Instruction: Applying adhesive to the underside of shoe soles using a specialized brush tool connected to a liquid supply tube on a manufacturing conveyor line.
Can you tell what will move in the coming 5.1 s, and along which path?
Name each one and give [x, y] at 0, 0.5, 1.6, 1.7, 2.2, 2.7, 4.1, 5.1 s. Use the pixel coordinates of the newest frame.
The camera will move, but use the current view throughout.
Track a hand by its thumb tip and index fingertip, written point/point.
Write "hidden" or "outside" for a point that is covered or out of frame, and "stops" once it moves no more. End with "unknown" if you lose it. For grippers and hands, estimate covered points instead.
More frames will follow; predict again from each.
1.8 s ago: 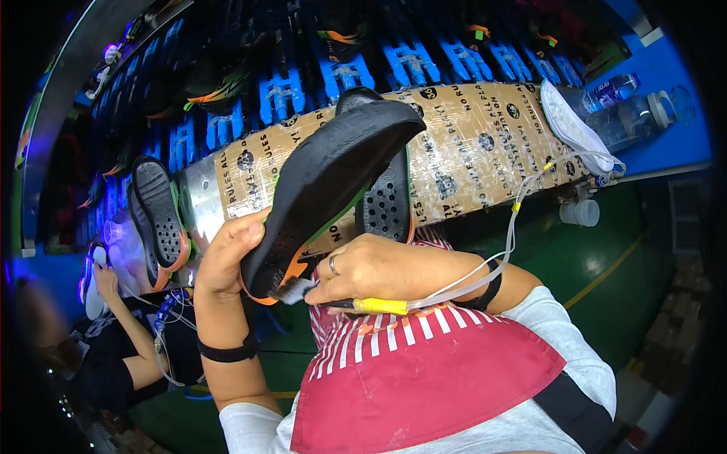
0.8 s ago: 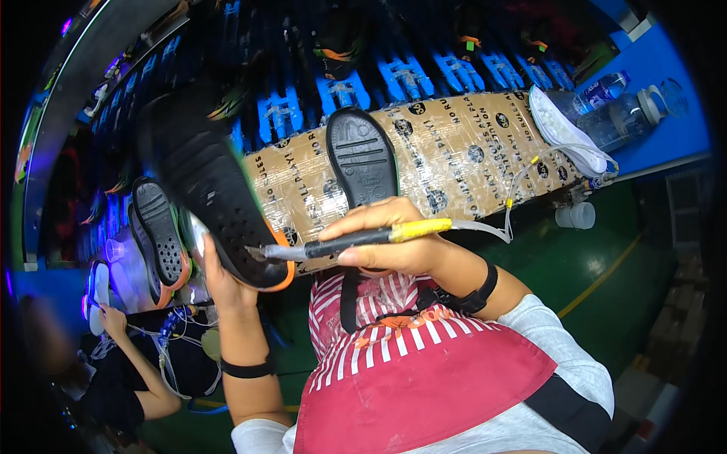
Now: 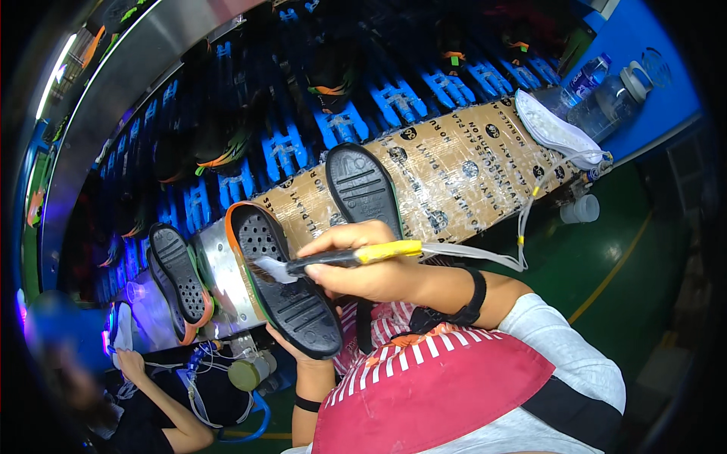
glue brush with yellow-taped handle and supply tube: [338, 259] [286, 279] [290, 303] [285, 337] [277, 309] [295, 345] [350, 344] [344, 356]
black shoe sole with orange and green trim: [284, 281] hidden [265, 273] [261, 271] [286, 275] [250, 268] [263, 243] [303, 264]
right hand: [312, 273]/[304, 257] [271, 280]/[264, 259] [279, 306]/[270, 283] [285, 333]/[266, 316] [276, 295]/[275, 282] [298, 351]/[291, 337] [344, 351]/[324, 346] [344, 355]/[318, 359]

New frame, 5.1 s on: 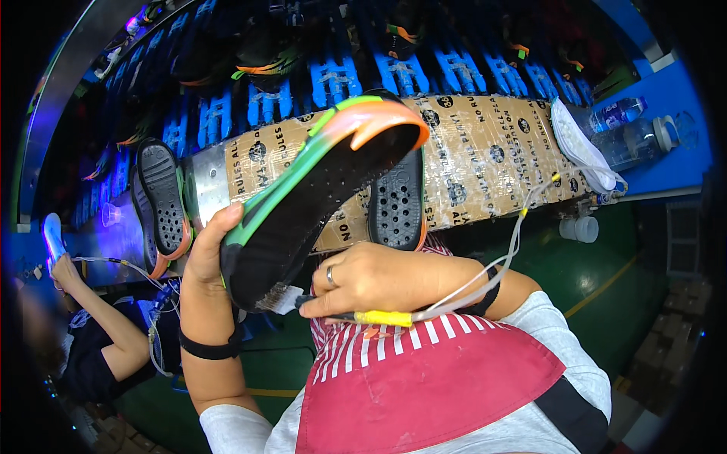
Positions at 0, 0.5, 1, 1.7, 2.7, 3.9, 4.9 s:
glue brush with yellow-taped handle and supply tube: [338, 312] [346, 313] [341, 308] [358, 220] [483, 125] [470, 136] [466, 133]
black shoe sole with orange and green trim: [312, 199] [307, 226] [301, 239] [300, 225] [218, 218] hidden hidden
left hand: [231, 205]/[275, 191] [257, 204]/[279, 197] [257, 214]/[275, 203] [248, 233]/[282, 222] [191, 278]/[215, 236] unknown
right hand: [338, 311]/[308, 311] [353, 316]/[319, 311] [342, 303]/[312, 302] [340, 235]/[329, 216] [481, 117]/[474, 111] [463, 131]/[458, 125] [458, 125]/[454, 120]

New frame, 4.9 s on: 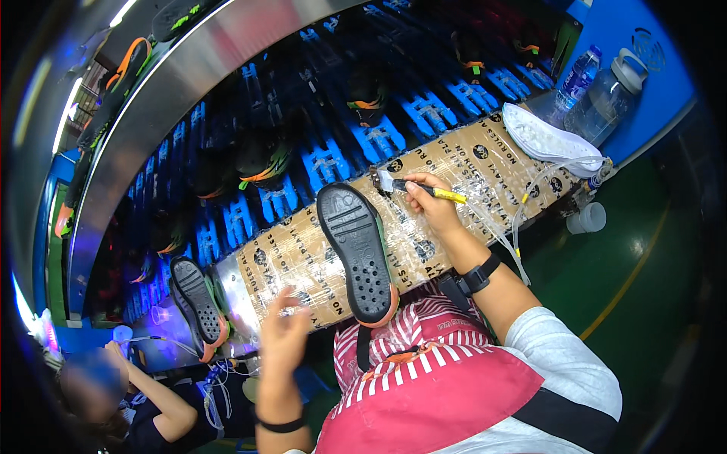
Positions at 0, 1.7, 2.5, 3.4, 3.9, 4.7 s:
glue brush with yellow-taped handle and supply tube: [420, 188] [315, 347] [325, 364] [333, 353] [337, 349] [347, 363]
black shoe sole with orange and green trim: [358, 253] [306, 285] [268, 286] [267, 282] [235, 296] [244, 280]
left hand: [306, 312]/[291, 290] [310, 317]/[341, 294] [280, 324]/[314, 293] [277, 328]/[308, 290] [247, 325]/[270, 284] [239, 323]/[273, 285]
right hand: [409, 185]/[406, 181] [306, 337]/[293, 328] [318, 367]/[309, 354] [317, 358]/[304, 342] [326, 359]/[310, 343] [340, 370]/[321, 361]

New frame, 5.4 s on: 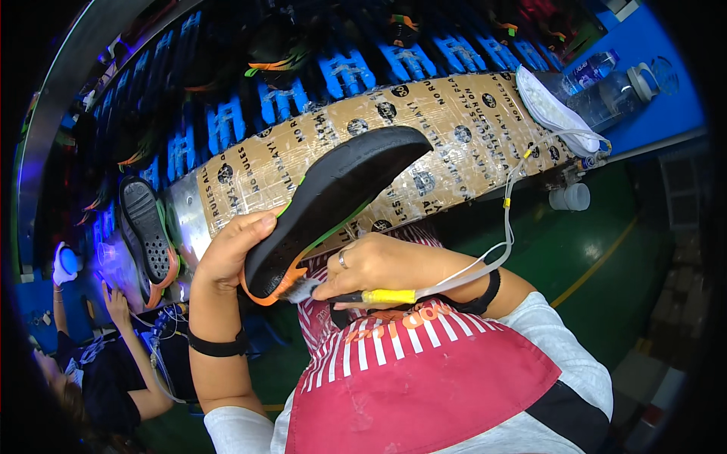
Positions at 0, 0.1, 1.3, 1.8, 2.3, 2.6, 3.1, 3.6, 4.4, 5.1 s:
glue brush with yellow-taped handle and supply tube: [350, 296] [352, 293] [388, 194] [357, 186] [305, 196] [302, 203] [274, 261] [310, 282] [336, 292] [344, 305]
black shoe sole with orange and green trim: [324, 204] [322, 211] [262, 228] [287, 224] [290, 221] [295, 222] [275, 205] [232, 192] [190, 188] [274, 174]
left hand: [270, 220]/[294, 211] [272, 218]/[293, 213] [207, 255]/[245, 213] [252, 258]/[303, 220] [263, 261]/[301, 226] [261, 259]/[297, 223] [255, 251]/[289, 206] [209, 256]/[252, 185] [181, 264]/[199, 185] [193, 225]/[238, 187]
right hand: [344, 291]/[319, 295] [347, 299]/[323, 300] [378, 204]/[365, 181] [328, 191]/[323, 173] [290, 202]/[291, 181] [291, 199]/[292, 177] [281, 263]/[276, 248] [292, 298]/[276, 277] [320, 309]/[296, 291] [340, 306]/[315, 305]

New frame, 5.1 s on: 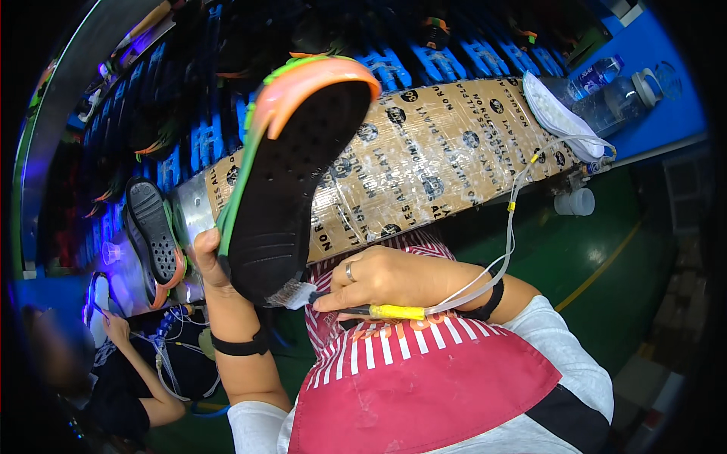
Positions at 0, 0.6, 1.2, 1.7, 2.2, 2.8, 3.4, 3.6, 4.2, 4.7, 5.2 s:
glue brush with yellow-taped handle and supply tube: [352, 306] [349, 305] [360, 282] [393, 189] [395, 175] [395, 146] [390, 121] [391, 126] [433, 124] [450, 151] [438, 168]
black shoe sole with orange and green trim: [284, 176] [320, 225] [304, 232] [316, 235] [279, 220] [135, 259] hidden hidden hidden hidden hidden
black shoe sole with orange and green trim: hidden hidden hidden hidden hidden hidden hidden hidden hidden [259, 197] [262, 214]
left hand: [202, 225]/[247, 188] [260, 211]/[283, 195] [248, 231]/[276, 224] [271, 245]/[309, 227] [212, 262]/[236, 230] [111, 369]/[94, 328] unknown
right hand: [348, 307]/[323, 306] [353, 306]/[323, 307] [349, 303]/[333, 285] [374, 196]/[366, 185] [379, 182]/[375, 161] [384, 152]/[378, 136] [377, 123]/[372, 111] [378, 130]/[373, 120] [418, 125]/[412, 114] [439, 149]/[432, 135] [429, 166]/[423, 153]

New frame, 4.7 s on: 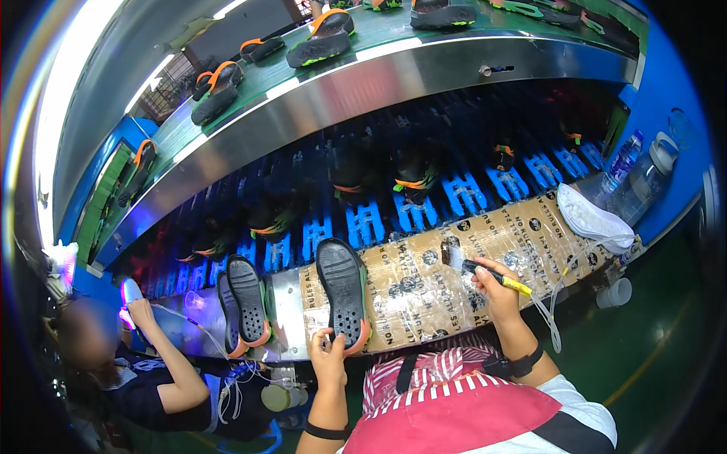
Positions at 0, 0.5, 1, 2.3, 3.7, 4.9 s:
glue brush with yellow-taped handle and supply tube: [486, 272] [477, 286] [458, 302] [392, 368] [402, 367] [406, 358]
black shoe sole with orange and green trim: [343, 295] [346, 307] [361, 310] [335, 293] [311, 285] [396, 292]
left hand: [342, 340]/[331, 332] [322, 325]/[353, 313] [346, 320]/[388, 309] [334, 318]/[368, 300] [312, 316]/[350, 290] [356, 298]/[376, 299]
right hand: [478, 271]/[474, 261] [469, 284]/[468, 274] [443, 308]/[438, 298] [381, 371]/[379, 359] [389, 376]/[379, 361] [393, 364]/[383, 352]

